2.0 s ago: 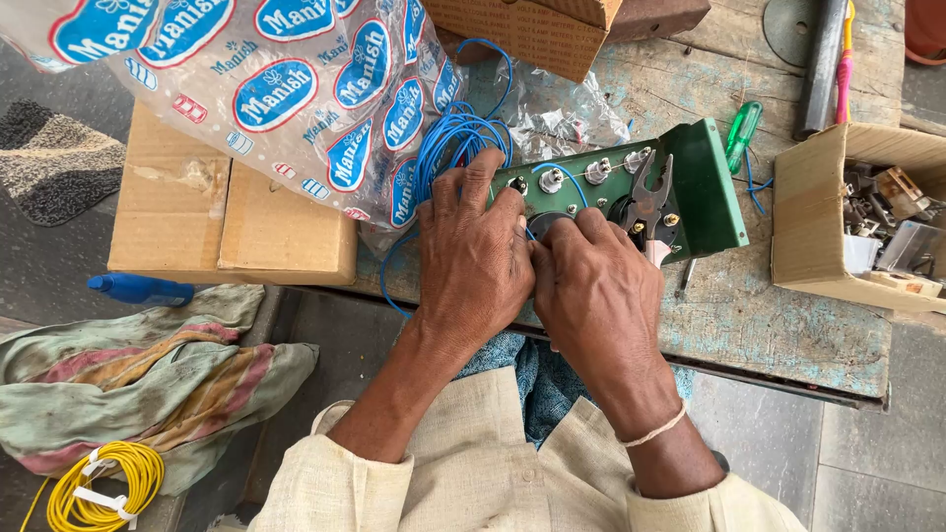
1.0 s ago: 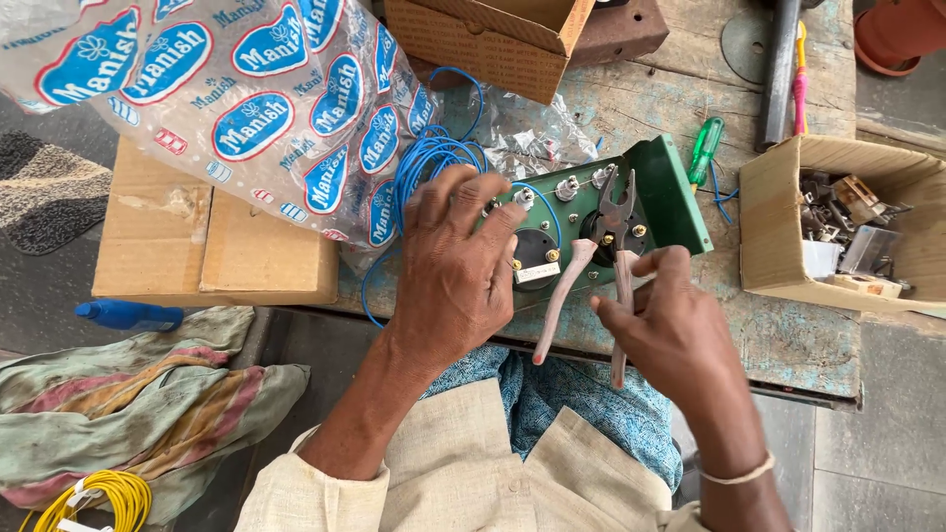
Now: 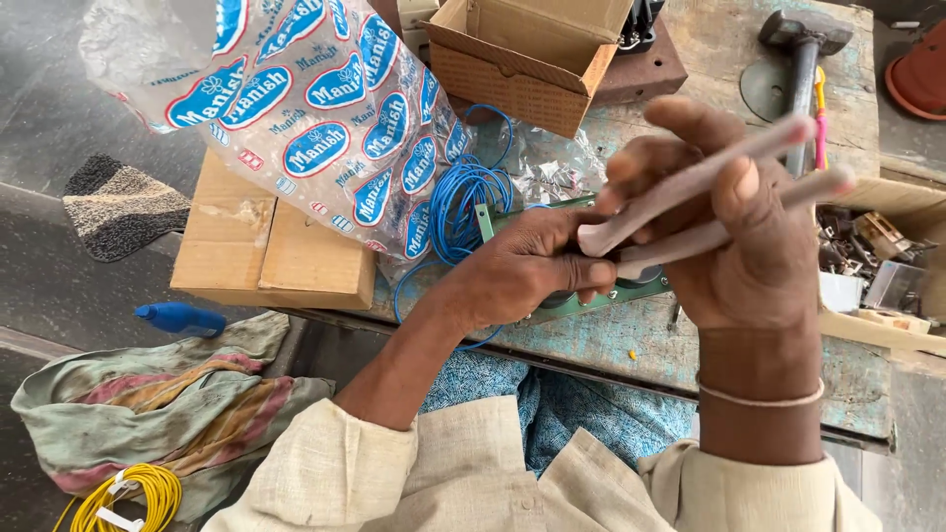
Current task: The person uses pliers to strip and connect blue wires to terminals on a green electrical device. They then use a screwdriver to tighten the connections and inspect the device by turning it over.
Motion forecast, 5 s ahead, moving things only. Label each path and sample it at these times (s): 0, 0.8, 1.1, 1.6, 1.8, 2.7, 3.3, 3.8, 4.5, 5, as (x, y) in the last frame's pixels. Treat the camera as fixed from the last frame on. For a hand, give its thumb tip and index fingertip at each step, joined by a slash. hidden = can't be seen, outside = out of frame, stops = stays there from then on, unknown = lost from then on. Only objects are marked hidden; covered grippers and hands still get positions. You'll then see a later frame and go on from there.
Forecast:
pliers with pale pink handles: (650, 236) (581, 208) (570, 206) (568, 209) (570, 210) (572, 211) (571, 219) (577, 223) (574, 215) (582, 225)
left hand: (612, 271)/(639, 250) (573, 261)/(585, 228) (569, 257)/(580, 217) (564, 259)/(573, 222) (564, 264)/(574, 224) (562, 248)/(571, 209) (568, 260)/(569, 232) (579, 267)/(577, 226) (576, 257)/(573, 226) (584, 268)/(578, 243)
right hand: (749, 188)/(664, 114) (623, 149)/(568, 146) (635, 123)/(551, 139) (677, 121)/(561, 119) (672, 131)/(559, 130) (660, 108)/(593, 94) (677, 167)/(569, 141) (673, 157)/(604, 186) (643, 127)/(579, 113) (659, 149)/(595, 160)

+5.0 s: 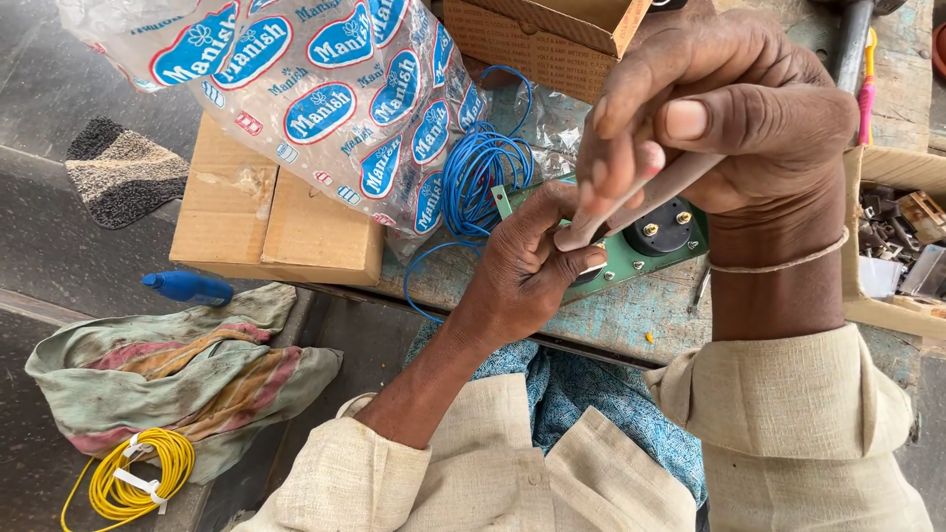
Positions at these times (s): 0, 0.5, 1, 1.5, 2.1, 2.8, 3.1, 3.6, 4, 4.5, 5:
pliers with pale pink handles: (609, 211) (601, 210) (617, 216) (608, 206) (612, 212) (606, 196) (610, 200) (612, 209) (616, 220) (638, 191) (620, 199)
left hand: (605, 255)/(600, 228) (601, 248)/(606, 191) (607, 252)/(603, 221) (598, 226)/(593, 207) (609, 247)/(601, 212) (600, 231)/(597, 182) (607, 234)/(597, 189) (607, 245)/(599, 203) (573, 326)/(581, 212) (571, 329)/(577, 197) (576, 325)/(584, 215)
right hand: (707, 127)/(630, 138) (677, 131)/(609, 113) (718, 135)/(651, 160) (673, 75)/(638, 78) (709, 114)/(639, 122) (652, 127)/(605, 86) (671, 143)/(596, 103) (701, 111)/(616, 126) (711, 127)/(626, 151) (749, 27)/(721, 77) (696, 94)/(682, 82)

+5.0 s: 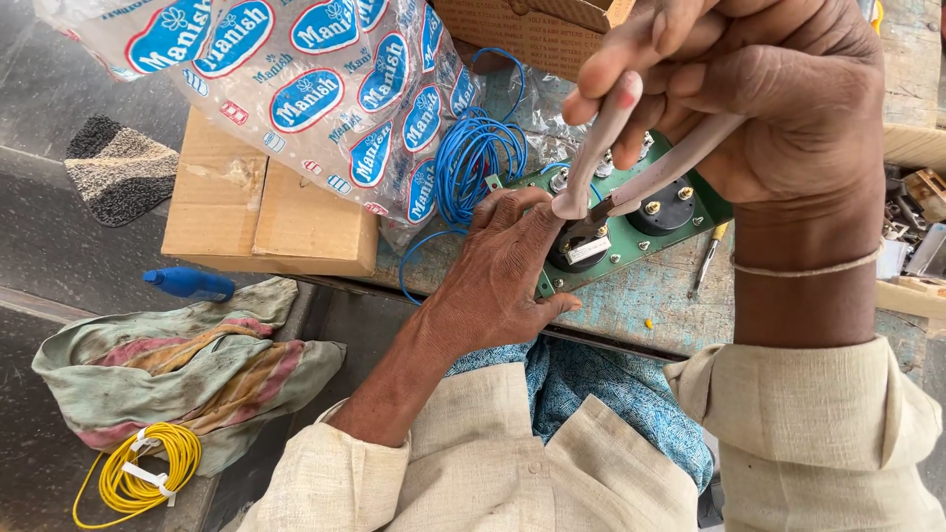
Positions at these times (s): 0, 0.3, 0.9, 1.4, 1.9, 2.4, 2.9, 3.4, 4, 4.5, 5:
pliers with pale pink handles: (609, 180) (604, 199) (601, 190) (597, 211) (610, 182) (620, 183) (612, 182) (611, 182) (594, 204) (605, 171) (623, 158)
left hand: (574, 313)/(577, 201) (576, 311)/(580, 199) (576, 311)/(578, 201) (579, 308)/(579, 208) (577, 313)/(573, 176) (580, 313)/(575, 182) (581, 312)/(567, 182) (581, 313)/(570, 205) (583, 313)/(570, 183) (579, 314)/(566, 190) (583, 215)/(600, 181)
right hand: (684, 68)/(669, 55) (695, 65)/(649, 63) (640, 104)/(635, 106) (681, 182)/(625, 170) (685, 82)/(665, 61) (702, 57)/(695, 41) (711, 150)/(681, 8) (708, 114)/(651, 40) (703, 153)/(641, 145) (691, 59)/(672, 78) (704, 54)/(662, 17)

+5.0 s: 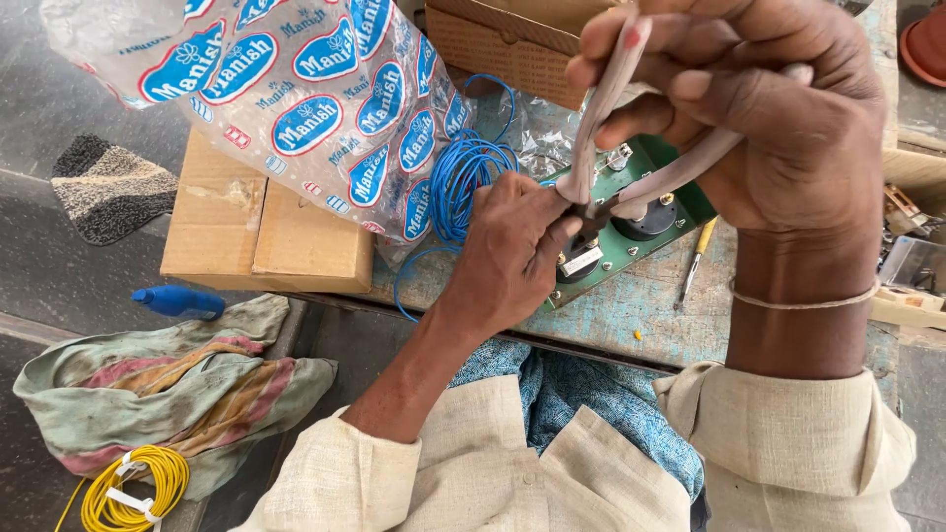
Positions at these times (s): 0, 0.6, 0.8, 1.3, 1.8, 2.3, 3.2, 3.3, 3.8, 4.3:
pliers with pale pink handles: (613, 174) (661, 169) (662, 170) (667, 185) (666, 171) (666, 172) (672, 169) (673, 171) (668, 164) (668, 155)
green electrical device with meters: (603, 217) (623, 210) (622, 208) (623, 208) (620, 209) (626, 205) (624, 203) (626, 203) (620, 201) (618, 201)
left hand: (575, 227)/(591, 195) (616, 217)/(628, 191) (620, 223)/(631, 196) (622, 229)/(627, 209) (610, 213)/(621, 200) (617, 224)/(631, 199) (624, 217)/(631, 188) (625, 220)/(629, 195) (614, 211)/(625, 189) (621, 210)/(629, 183)
right hand: (687, 79)/(648, 45) (750, 102)/(702, 65) (755, 100)/(703, 70) (780, 107)/(712, 126) (738, 67)/(724, 70) (784, 87)/(711, 46) (808, 74)/(775, 48) (781, 85)/(745, 43) (752, 87)/(715, 89) (761, 97)/(705, 12)

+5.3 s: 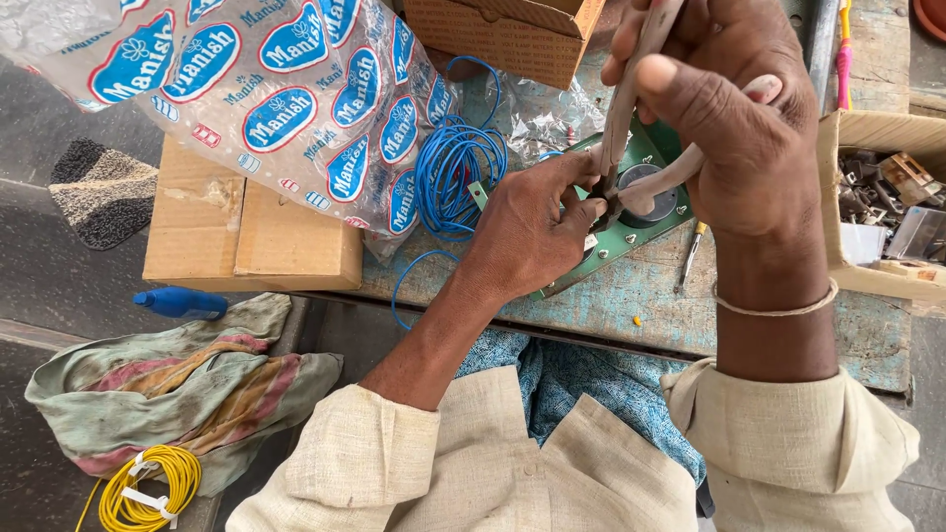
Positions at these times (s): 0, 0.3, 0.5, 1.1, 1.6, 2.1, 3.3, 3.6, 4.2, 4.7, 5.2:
left hand: (600, 209)/(606, 160) (602, 200)/(609, 174) (608, 210)/(612, 185) (603, 213)/(598, 190) (604, 204)/(609, 176) (607, 215)/(609, 184) (604, 213)/(604, 191) (601, 211)/(606, 180) (606, 213)/(596, 190) (605, 210)/(606, 175) (601, 203)/(605, 166)
right hand: (667, 78)/(638, 71) (728, 59)/(651, 14) (722, 65)/(642, 30) (685, 98)/(621, 95) (733, 60)/outside (718, 98)/(631, 66) (718, 76)/(651, 54) (690, 121)/(600, 89) (673, 118)/(616, 89) (729, 49)/(656, 88) (752, 81)/(704, 43)

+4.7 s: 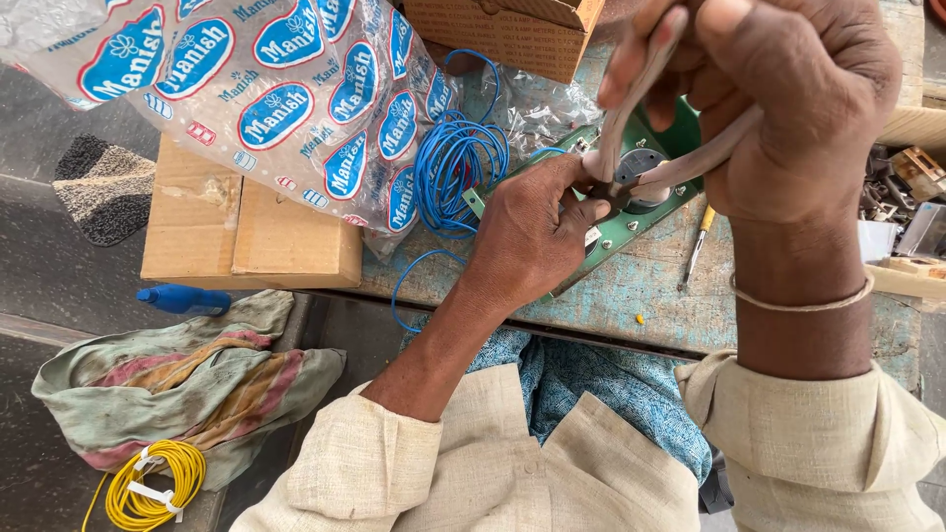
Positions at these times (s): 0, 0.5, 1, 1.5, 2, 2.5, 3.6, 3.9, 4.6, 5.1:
pliers with pale pink handles: (636, 160) (642, 152) (639, 150) (637, 173) (636, 164) (639, 166) (643, 170) (638, 165) (865, 91) (739, 191)
left hand: (605, 209)/(605, 173) (601, 202)/(605, 164) (602, 201)/(604, 166) (606, 214)/(590, 198) (605, 208)/(594, 187) (606, 208)/(599, 183) (608, 209)/(595, 174) (602, 206)/(594, 187) (556, 289)/(565, 276) (487, 174)/(490, 152)
right hand: (727, 46)/(652, 86) (752, 77)/(702, 39) (738, 84)/(671, 19) (757, 75)/(686, 115) (746, 30)/(711, 65) (752, 42)/(664, 44) (698, 80)/(662, 115) (710, 63)/(665, 91) outside (872, 79)/(895, 39)

